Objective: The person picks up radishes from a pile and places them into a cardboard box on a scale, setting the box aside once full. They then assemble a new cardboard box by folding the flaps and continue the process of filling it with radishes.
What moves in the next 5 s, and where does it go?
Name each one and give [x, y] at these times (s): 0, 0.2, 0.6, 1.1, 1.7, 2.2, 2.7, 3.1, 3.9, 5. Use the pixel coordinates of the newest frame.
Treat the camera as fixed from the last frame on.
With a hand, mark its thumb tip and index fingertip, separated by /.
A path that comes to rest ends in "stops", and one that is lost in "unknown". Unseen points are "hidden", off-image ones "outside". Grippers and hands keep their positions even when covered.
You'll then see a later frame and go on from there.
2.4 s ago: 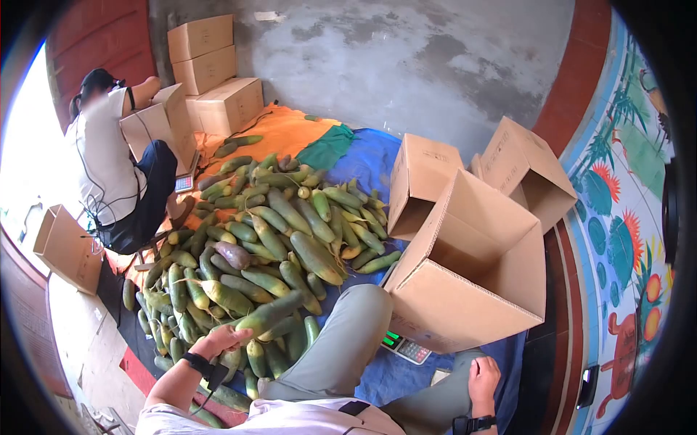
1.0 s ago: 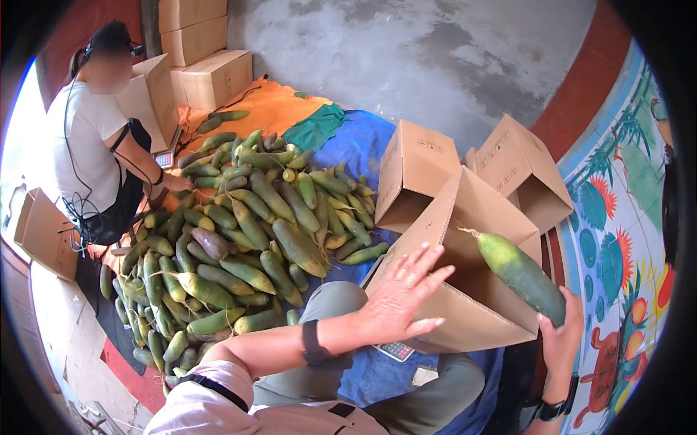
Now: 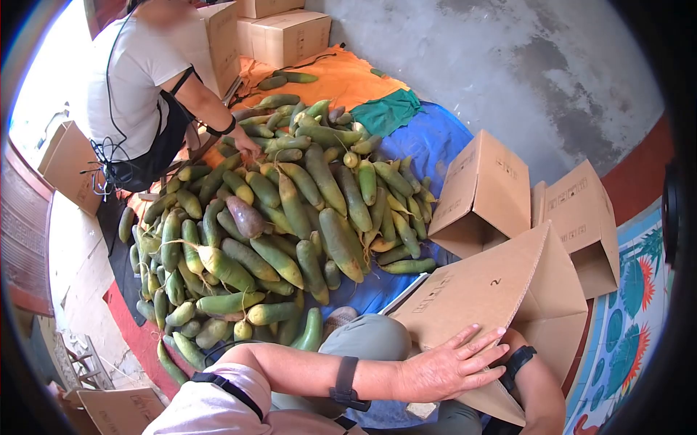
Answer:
glossy bright green radish: [310, 331] [310, 331] [310, 331] [310, 331] [310, 331] [312, 355] [293, 307] [352, 286] outside [543, 365]
left hand: [463, 384]/[502, 366] [463, 382]/[501, 365] [465, 378]/[507, 360] [325, 295]/[331, 273] [319, 324]/[323, 318] [292, 348]/[291, 332] [266, 304]/[242, 288] [303, 293]/[297, 285] outside/[446, 408] [437, 386]/[469, 341]
right hand: [489, 328]/[488, 317] [495, 333]/[492, 326] [525, 392]/[532, 370] outside/[499, 434] [472, 431]/[479, 423] [475, 432]/[481, 425] [471, 433]/[476, 430] [470, 434]/[474, 432] outside [543, 401]/[569, 377]

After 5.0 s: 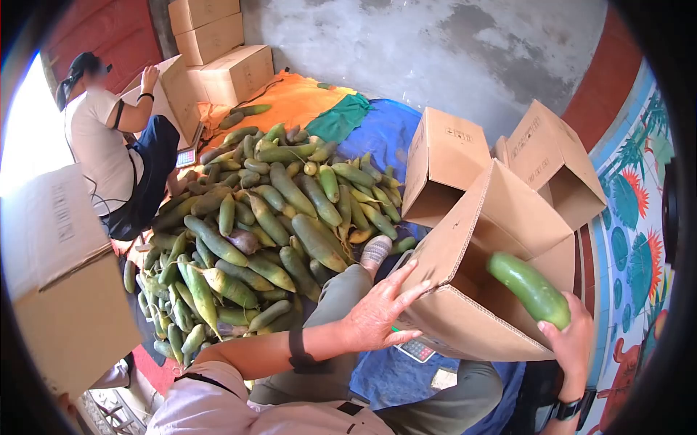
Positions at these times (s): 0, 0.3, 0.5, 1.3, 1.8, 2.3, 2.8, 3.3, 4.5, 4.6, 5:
glossy bright green radish: [528, 289] [503, 281] [492, 270] hidden hidden hidden hidden hidden hidden hidden hidden
left hand: [417, 333]/[427, 279] [428, 332]/[444, 285] [422, 335]/[440, 288] [420, 333]/[441, 292] [426, 354]/[437, 282] outside/[537, 434] unknown
right hand: [545, 326]/[565, 295] [526, 297]/[537, 272] [498, 283]/[508, 263] [511, 285]/[508, 276] [502, 389]/[522, 374] [482, 415]/[499, 406] [469, 412]/[484, 402] [471, 403]/[481, 394] [469, 394]/[472, 385] stops

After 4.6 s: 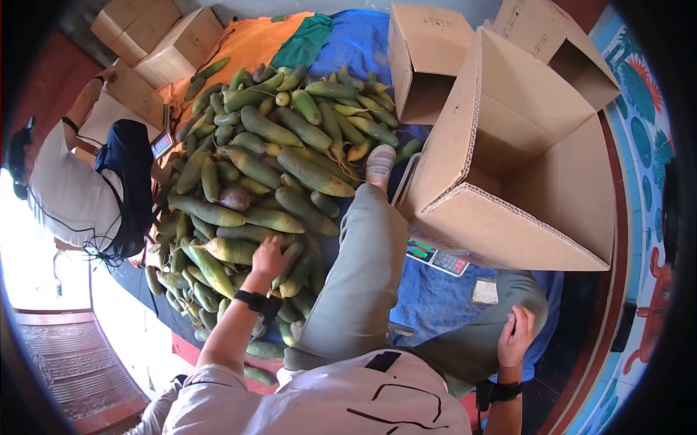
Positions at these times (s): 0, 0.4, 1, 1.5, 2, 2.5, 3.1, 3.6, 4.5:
slim dull green radish: [289, 262] [289, 262] [277, 226] [397, 321] [490, 328] [585, 228] hidden hidden hidden
left hand: [287, 252]/[280, 240] [286, 277]/[282, 256] [266, 243]/[266, 232] [362, 328]/[377, 303] [427, 318]/[446, 273] [470, 253]/[505, 196] [461, 250]/[501, 203] [425, 263]/[445, 216] [289, 244]/[280, 226]
right hand: [514, 318]/[516, 307] [511, 318]/[514, 307] [513, 320]/[515, 310] [486, 355]/[508, 342] [508, 362]/[543, 345] [596, 234]/[605, 211] [613, 362]/[613, 355] unknown

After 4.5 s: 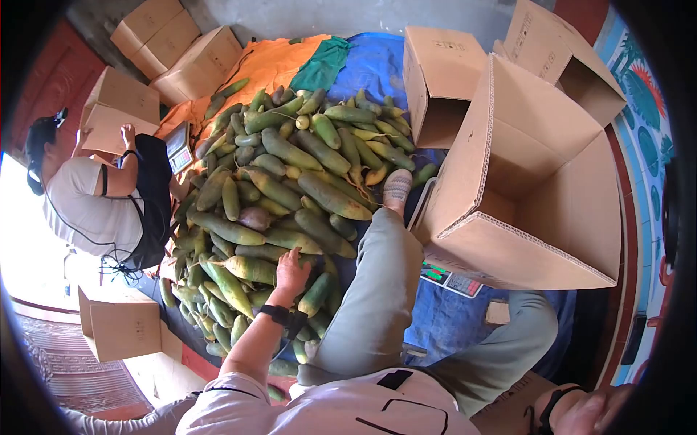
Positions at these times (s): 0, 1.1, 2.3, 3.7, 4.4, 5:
left hand: [307, 264]/[299, 247] [311, 228]/[300, 211] [316, 240]/[307, 216] [327, 259]/[328, 245] [359, 257]/[358, 244] [340, 255]/[335, 242]

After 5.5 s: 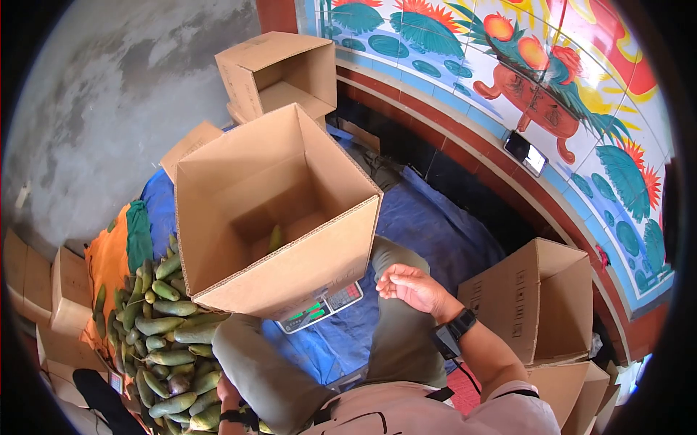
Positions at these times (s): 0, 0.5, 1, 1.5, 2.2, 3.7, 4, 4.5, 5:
large green and yellow radish: hidden [181, 378] [127, 354] [142, 326] [217, 338] [255, 228] [266, 250] [243, 248] [243, 248]
right hand: [394, 275]/[387, 279] [395, 275]/[387, 278] [406, 276]/[399, 282] [377, 337]/[358, 317] [304, 326]/[255, 272] [272, 211]/[269, 194] [272, 233]/[269, 224] [226, 223]/[226, 220] [351, 264]/[335, 255]

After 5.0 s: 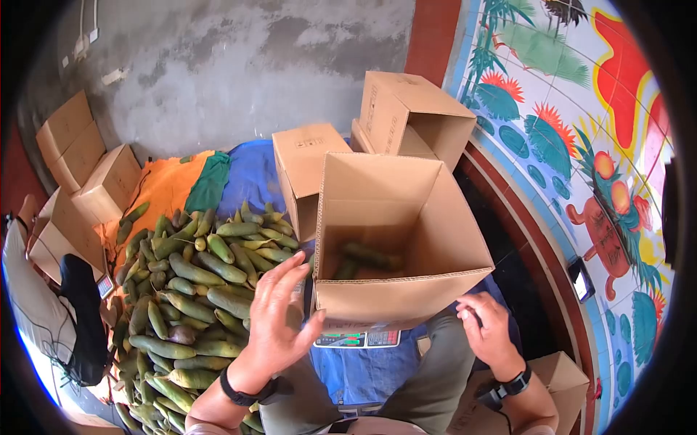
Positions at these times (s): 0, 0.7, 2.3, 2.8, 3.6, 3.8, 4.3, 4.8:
right hand: [463, 312]/[461, 302] [445, 342]/[446, 335] [447, 343]/[446, 336] unknown

